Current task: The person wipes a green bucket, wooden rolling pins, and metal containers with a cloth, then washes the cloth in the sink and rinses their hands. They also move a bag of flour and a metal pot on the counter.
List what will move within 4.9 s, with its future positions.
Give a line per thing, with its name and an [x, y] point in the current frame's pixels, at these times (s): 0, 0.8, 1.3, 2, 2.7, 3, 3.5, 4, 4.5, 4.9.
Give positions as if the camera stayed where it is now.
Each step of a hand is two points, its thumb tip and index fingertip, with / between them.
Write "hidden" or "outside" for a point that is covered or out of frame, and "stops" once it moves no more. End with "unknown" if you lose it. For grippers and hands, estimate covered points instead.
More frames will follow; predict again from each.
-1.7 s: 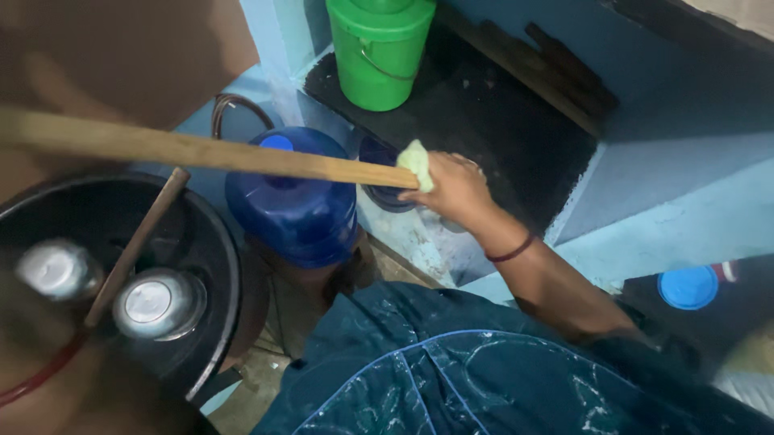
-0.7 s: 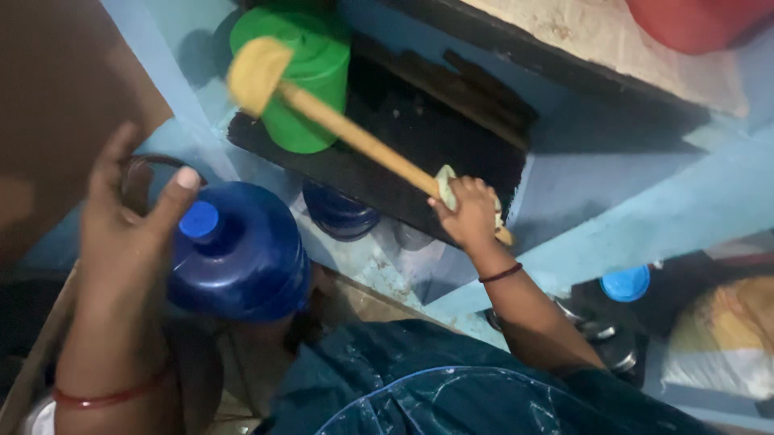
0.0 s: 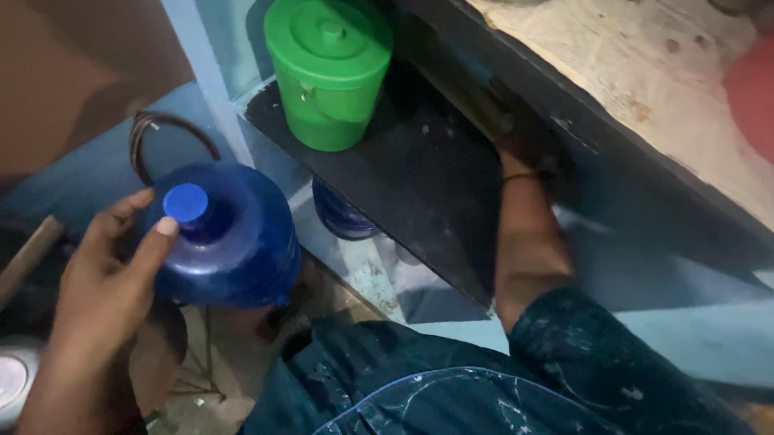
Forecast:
light wooden masher with long handle: [457, 89] [450, 100] [450, 118] stops
dark wooden masher: [19, 268] [19, 268] [19, 268] [16, 292] outside [11, 223] outside [11, 170] [175, 150] [286, 292]
pale green cloth with red stripe: [535, 189] [505, 171] [491, 137] [214, 248] [48, 349] [15, 384] [51, 333] [118, 293] [175, 299] [224, 245]
left hand: [168, 229]/[146, 199] [152, 260]/[128, 237] outside outside outside outside outside/[10, 309] [17, 285]/[84, 275] [68, 279]/[121, 250] [106, 254]/[97, 245]
right hand: [496, 125]/[511, 119] [498, 128]/[510, 119] [483, 126]/[497, 114] [220, 205]/[204, 205] [72, 309]/[32, 300] outside [17, 347]/[59, 278] [99, 289]/[114, 239] [150, 270]/[162, 226] [209, 232]/[201, 219]

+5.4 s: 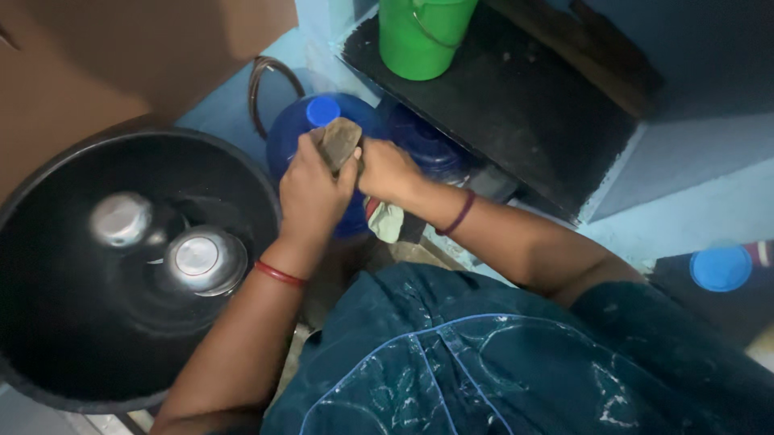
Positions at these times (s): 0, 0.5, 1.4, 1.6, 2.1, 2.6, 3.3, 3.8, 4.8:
dark wooden masher: [345, 155] [365, 163] [550, 44] [557, 34] [560, 27] [560, 28] hidden hidden hidden
pale green cloth with red stripe: [383, 213] [403, 173] [564, 136] [592, 114] [594, 112] [603, 86] [528, 177] [612, 241] [710, 365]
left hand: [357, 151]/[322, 132] [325, 129]/[285, 114] [376, 99]/[355, 77] [380, 121]/[362, 104] [372, 168]/[355, 157] [378, 178]/[359, 168] [451, 219]/[449, 204] [617, 241]/[621, 239] [720, 348]/[716, 356]
right hand: [351, 168]/[354, 153] [384, 194]/[399, 166] [563, 120]/[587, 111] [593, 95]/[612, 93] [625, 53]/[626, 57] [619, 54]/[617, 59] [535, 162]/[562, 163] [637, 263]/[644, 246] outside

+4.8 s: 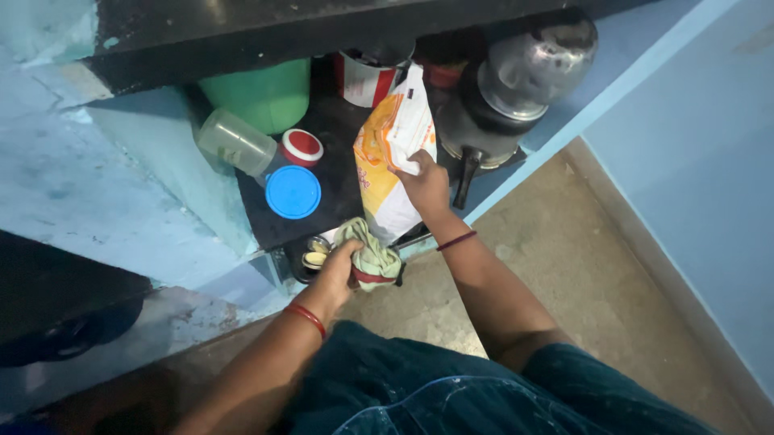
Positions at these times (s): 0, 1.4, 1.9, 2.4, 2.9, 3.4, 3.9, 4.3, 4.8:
pale green cloth with red stripe: [370, 256] outside [121, 416] [139, 294] outside outside outside outside outside
white and orange flour bag: [394, 155] [69, 413] outside [30, 221] [41, 232] [27, 223] [13, 214] [1, 206] [1, 206]
left hand: [360, 241]/[370, 243] outside [82, 410]/[112, 388] [111, 282]/[138, 274] outside outside outside outside outside
right hand: [392, 168]/[413, 161] outside outside [6, 236]/[15, 217] [79, 296]/[32, 272] [66, 241]/[72, 216] [7, 239]/[4, 215] outside outside

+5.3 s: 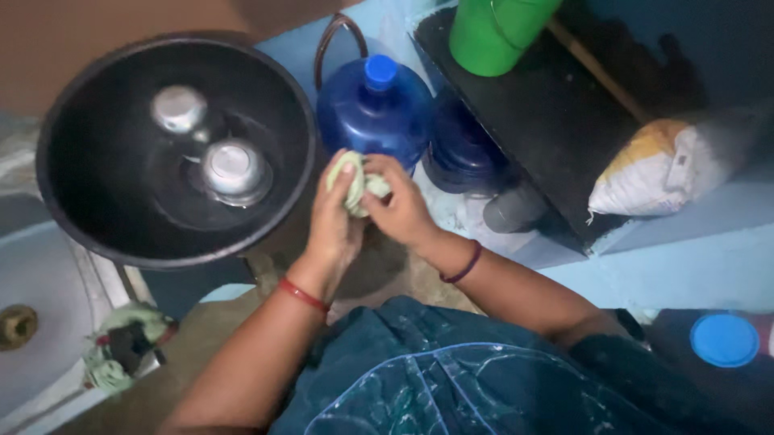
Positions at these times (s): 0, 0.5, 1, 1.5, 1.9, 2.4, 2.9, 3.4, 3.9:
pale green cloth with red stripe: [356, 184] [301, 153] [405, 69] [473, 13] [519, 37] [587, 75] [542, 48] outside outside
green lidded bucket: [498, 27] [498, 27] [498, 27] outside [564, 25] [604, 87] [620, 59] stops
left hand: [343, 165]/[350, 149] [283, 128]/[296, 112] [400, 38]/[406, 27] outside [524, 8]/[541, 2] [598, 50]/[614, 51] [550, 13]/[564, 9] outside outside
right hand: [364, 193]/[365, 169] [381, 108]/[387, 96] [542, 23]/[547, 34] outside [585, 56]/[602, 45] [669, 97]/[674, 94] [635, 47]/[655, 46] outside outside

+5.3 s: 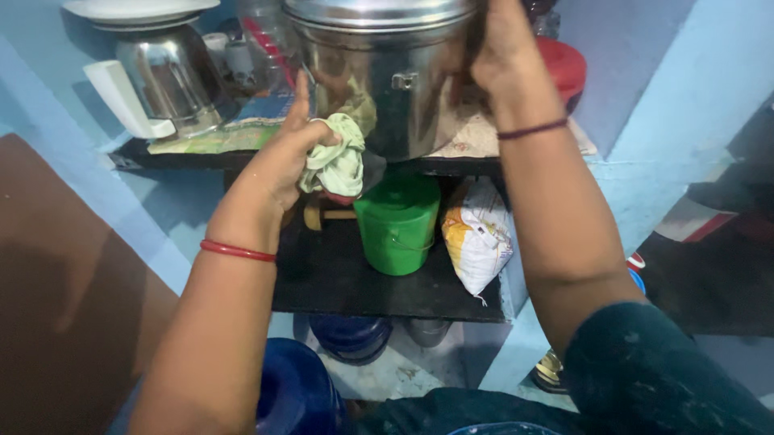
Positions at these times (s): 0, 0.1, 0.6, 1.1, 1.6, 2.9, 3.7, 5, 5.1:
pale green cloth with red stripe: [336, 157] [335, 158] [260, 394] [261, 396] [285, 336] [293, 201] [245, 248] [311, 221] [316, 230]
large steel pot with lid: [385, 66] [390, 76] [290, 205] [281, 287] [304, 267] [295, 253] stops
left hand: [330, 136]/[307, 73] [329, 138]/[303, 67] [248, 357]/[232, 291] [252, 376]/[241, 344] [282, 317]/[272, 291] [290, 257]/[251, 248] [221, 255]/[244, 253] [290, 250]/[254, 250] [290, 251]/[253, 249]
right hand: outside outside [421, 243]/[435, 151] [344, 259]/[340, 231] [338, 240]/[345, 230] [297, 208]/[297, 200] [249, 250]/[236, 246] [320, 233]/[306, 217] [323, 252]/[314, 232]

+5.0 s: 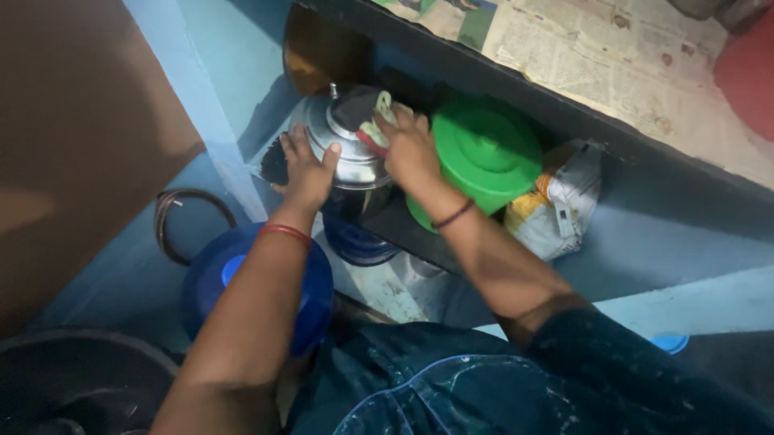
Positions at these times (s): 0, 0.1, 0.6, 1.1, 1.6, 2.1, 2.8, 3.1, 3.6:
pale green cloth with red stripe: [377, 123] [379, 136] [355, 124] [338, 148] [389, 134] [386, 114] [481, 161] [453, 134] [350, 163]
large steel pot with lid: [348, 151] [348, 151] [348, 151] [348, 151] [363, 126] [363, 107] [367, 111] [367, 111] [336, 134]
left hand: [340, 146]/[297, 126] [339, 147]/[297, 125] [313, 139]/[296, 126] [293, 133]/[294, 129] [349, 162]/[313, 120] [365, 136]/[321, 93] [367, 145]/[318, 105] [368, 153]/[324, 109] [304, 250]/[289, 225]
right hand: [383, 142]/[374, 115] [376, 166]/[376, 138] [338, 89]/[339, 91] [324, 180]/[321, 154] [386, 174]/[363, 153] [395, 143]/[375, 124] [491, 145]/[489, 145] [460, 138]/[466, 124] [363, 167]/[349, 138]

